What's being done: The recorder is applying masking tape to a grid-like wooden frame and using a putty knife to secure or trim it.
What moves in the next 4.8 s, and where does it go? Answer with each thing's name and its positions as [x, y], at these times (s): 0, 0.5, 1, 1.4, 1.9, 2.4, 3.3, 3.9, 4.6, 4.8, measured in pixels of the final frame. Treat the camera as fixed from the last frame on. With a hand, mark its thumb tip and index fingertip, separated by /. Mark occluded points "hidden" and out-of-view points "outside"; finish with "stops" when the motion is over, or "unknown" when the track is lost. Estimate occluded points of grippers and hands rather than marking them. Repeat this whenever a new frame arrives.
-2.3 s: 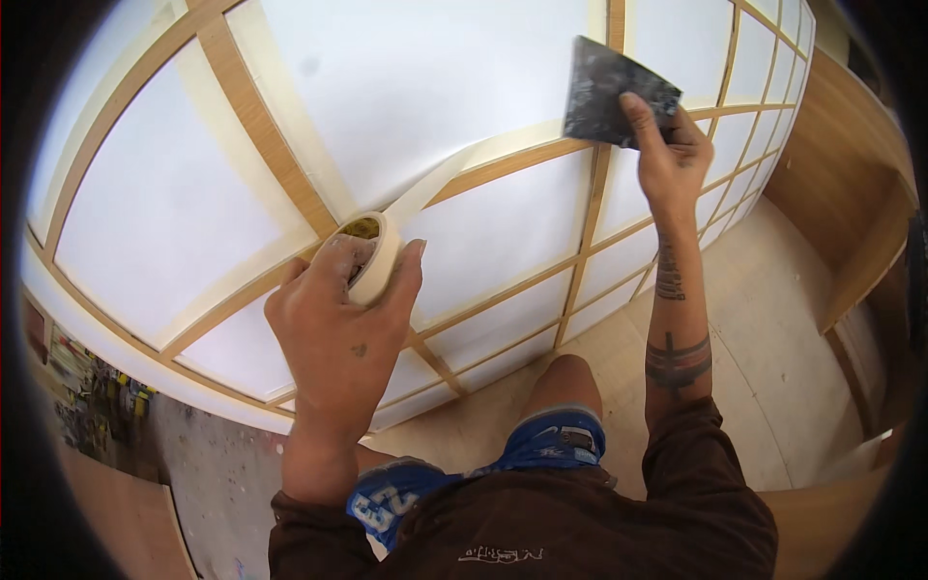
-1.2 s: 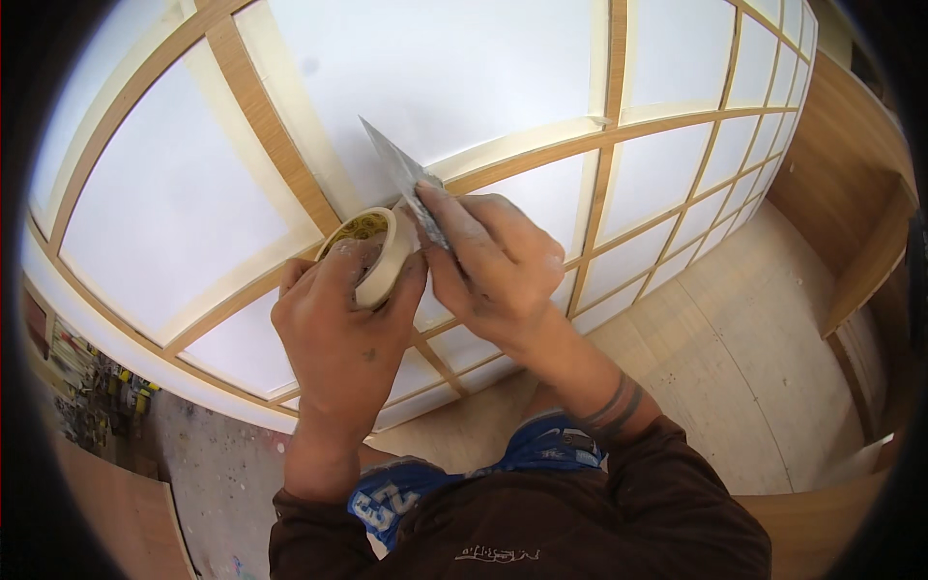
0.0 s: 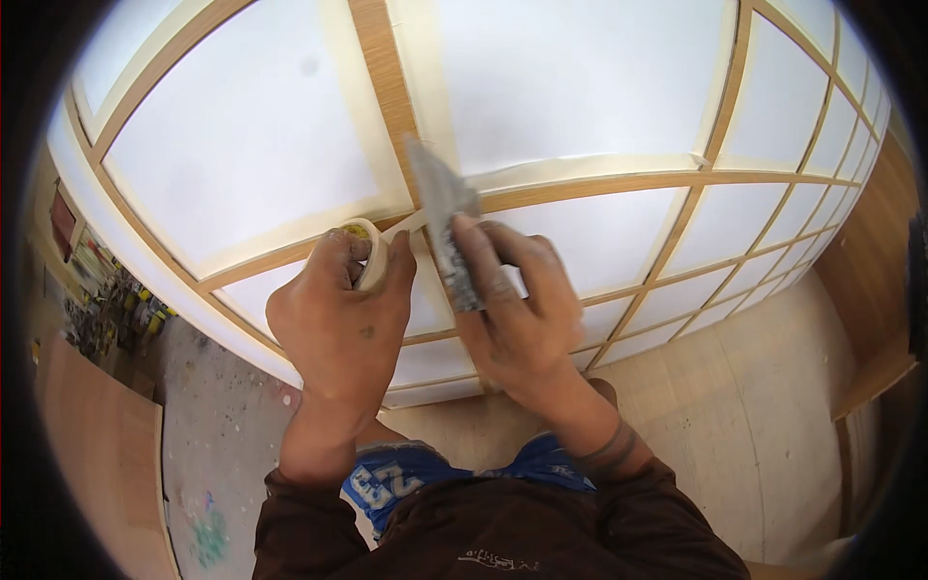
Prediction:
roll of cream masking tape: [362, 254] [368, 278] [370, 239] hidden hidden hidden [371, 228] [381, 259] [362, 315] [344, 290]
flat metal putty knife blade: [444, 215] [644, 159] [594, 161] [524, 142] [529, 125] [525, 128] [729, 136] [700, 142] stops
left hand: [397, 234]/[366, 257] [405, 266]/[373, 284] [387, 223]/[356, 256] [395, 217]/[361, 236] [395, 217]/[365, 236] [392, 212]/[361, 232] [387, 222]/[348, 238] [398, 247]/[365, 263] [388, 298]/[351, 326] [393, 271]/[350, 302]
right hand: [472, 277]/[460, 212] [644, 195]/[642, 188] [598, 202]/[603, 195] [534, 179]/[543, 166] [542, 152]/[545, 142] [534, 156]/[538, 148] [733, 152]/[735, 151] [698, 173]/[704, 166] stops

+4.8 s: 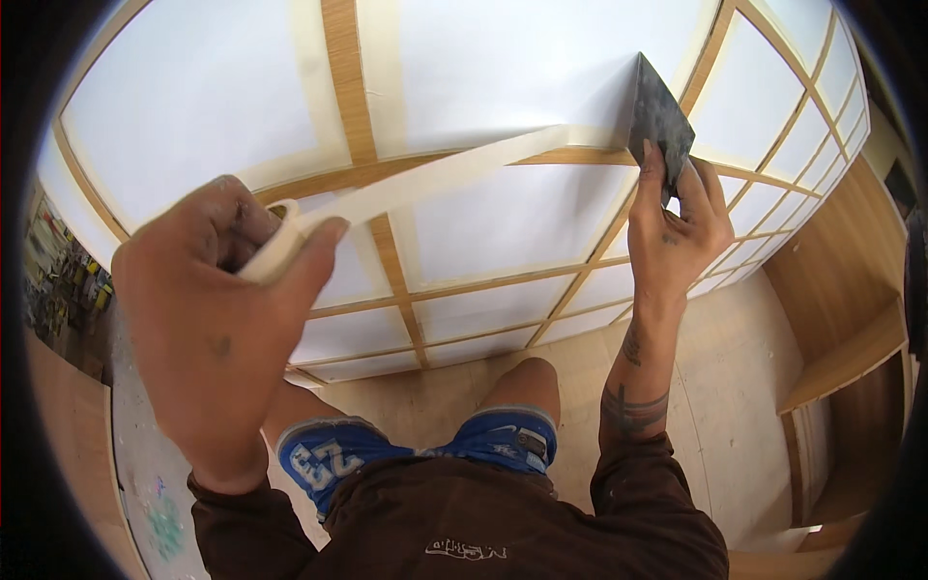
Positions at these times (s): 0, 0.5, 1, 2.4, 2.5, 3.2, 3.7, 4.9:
roll of cream masking tape: [270, 244] [289, 185] [292, 184] hidden hidden hidden hidden hidden
flat metal putty knife blade: [660, 122] [604, 117] [382, 146] [469, 126] [438, 139] [552, 97] [469, 98] [507, 95]
left hand: [321, 225]/[275, 256] [311, 178]/[269, 201] [314, 175]/[271, 194] [314, 169]/[280, 184] [315, 171]/[280, 186] [311, 170]/[267, 184] [321, 165]/[279, 177] [326, 168]/[280, 180]
right hand: [652, 149]/[662, 141] [602, 155]/[612, 135] [414, 207]/[411, 158] [471, 182]/[480, 141] [446, 192]/[452, 151] [553, 128]/[552, 133] [468, 139]/[479, 129] [509, 126]/[517, 119]

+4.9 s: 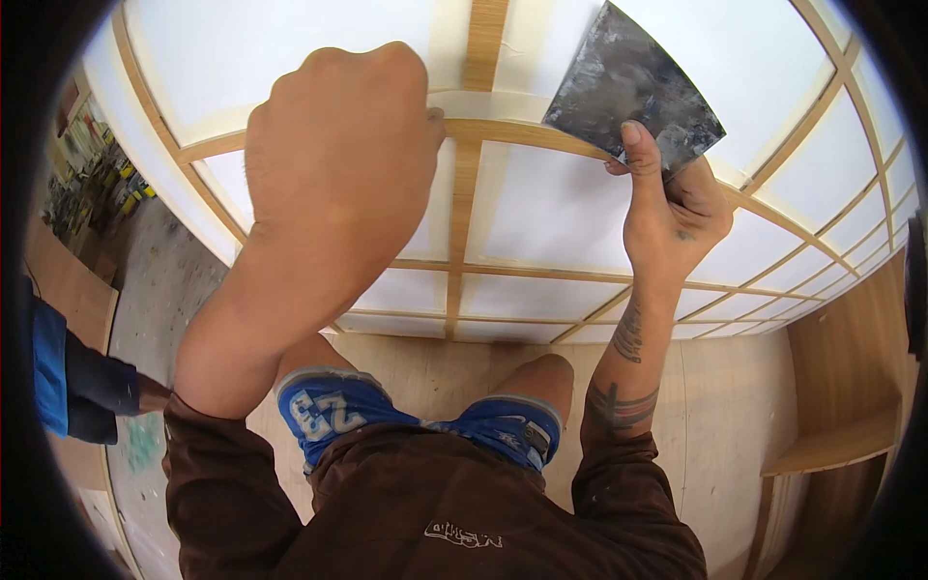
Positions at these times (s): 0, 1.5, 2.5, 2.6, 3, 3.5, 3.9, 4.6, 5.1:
roll of cream masking tape: hidden hidden hidden [103, 241] [242, 334] [355, 368] [363, 376] [363, 381] [306, 321]
flat metal putty knife blade: [631, 94] [578, 94] [528, 93] [545, 82] [745, 154] [806, 205] [783, 191] [778, 179] [778, 184]
right hand: [626, 125]/[633, 121] [568, 132]/[583, 147] [529, 137]/[546, 134] [543, 125]/[569, 124] [742, 176]/[738, 181] [798, 228]/[794, 224] [776, 210]/[772, 214] [768, 194]/[773, 195] [766, 198]/[766, 210]

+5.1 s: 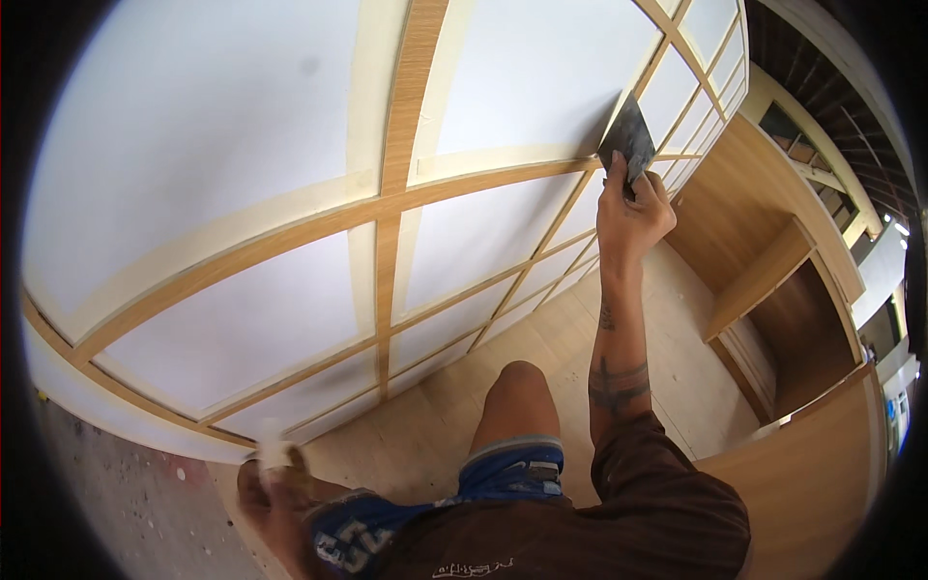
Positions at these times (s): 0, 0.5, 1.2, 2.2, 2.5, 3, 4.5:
roll of cream masking tape: [276, 464] [108, 504] hidden hidden hidden hidden hidden
flat metal putty knife blade: [626, 139] [630, 139] [643, 124] [628, 131] [669, 113] [650, 167] [659, 146]
left hand: [274, 468]/[271, 458] [114, 480]/[114, 482] [136, 421]/[109, 420] [122, 434]/[125, 412] [119, 435]/[128, 417] [116, 435]/[127, 417] [110, 429]/[117, 409]
right hand: [620, 154]/[623, 162] [612, 149]/[621, 185] [623, 132]/[627, 171] [615, 144]/[619, 183] [650, 113]/[647, 149] [630, 166]/[626, 169] [643, 151]/[639, 158]

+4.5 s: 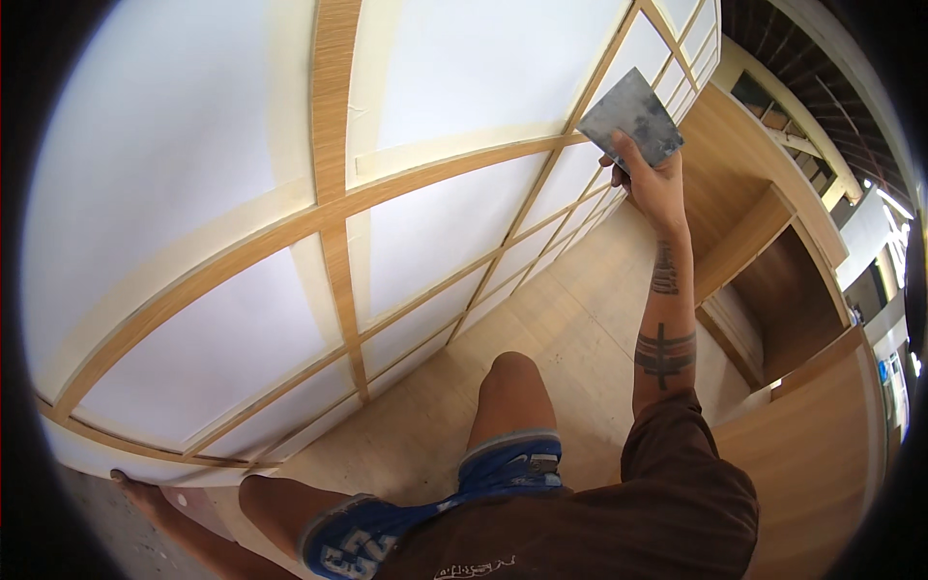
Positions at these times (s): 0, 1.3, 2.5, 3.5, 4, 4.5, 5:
flat metal putty knife blade: [632, 120] [616, 129] [609, 113] [611, 133] [600, 137] [583, 148] [625, 103]
right hand: [615, 126]/[611, 134] [599, 138]/[592, 144] [589, 127]/[592, 145] [588, 135]/[586, 155] [576, 139]/[575, 151] [562, 150]/[562, 163] [610, 104]/[610, 128]

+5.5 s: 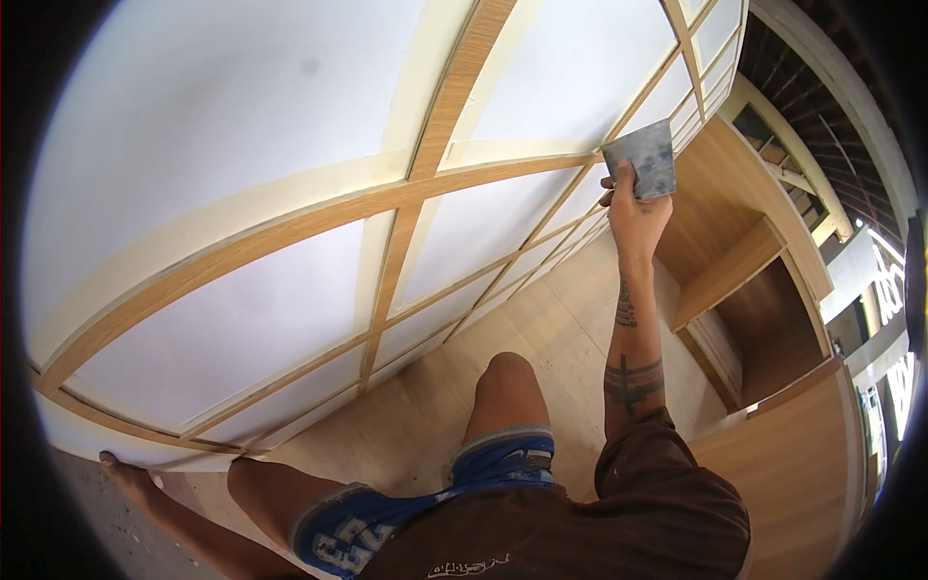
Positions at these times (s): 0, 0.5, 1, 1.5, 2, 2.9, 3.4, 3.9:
roll of cream masking tape: hidden hidden hidden hidden hidden hidden [235, 492] [361, 455]
flat metal putty knife blade: [641, 159] [642, 171] [642, 170] [641, 176] [645, 176] [570, 265] [425, 361] [404, 409]
right hand: [625, 157]/[617, 161] [623, 166]/[616, 167] [623, 162]/[614, 162] [622, 167]/[613, 167] [630, 166]/[621, 168] [560, 284]/[550, 268] [430, 379]/[432, 387] [403, 427]/[389, 421]

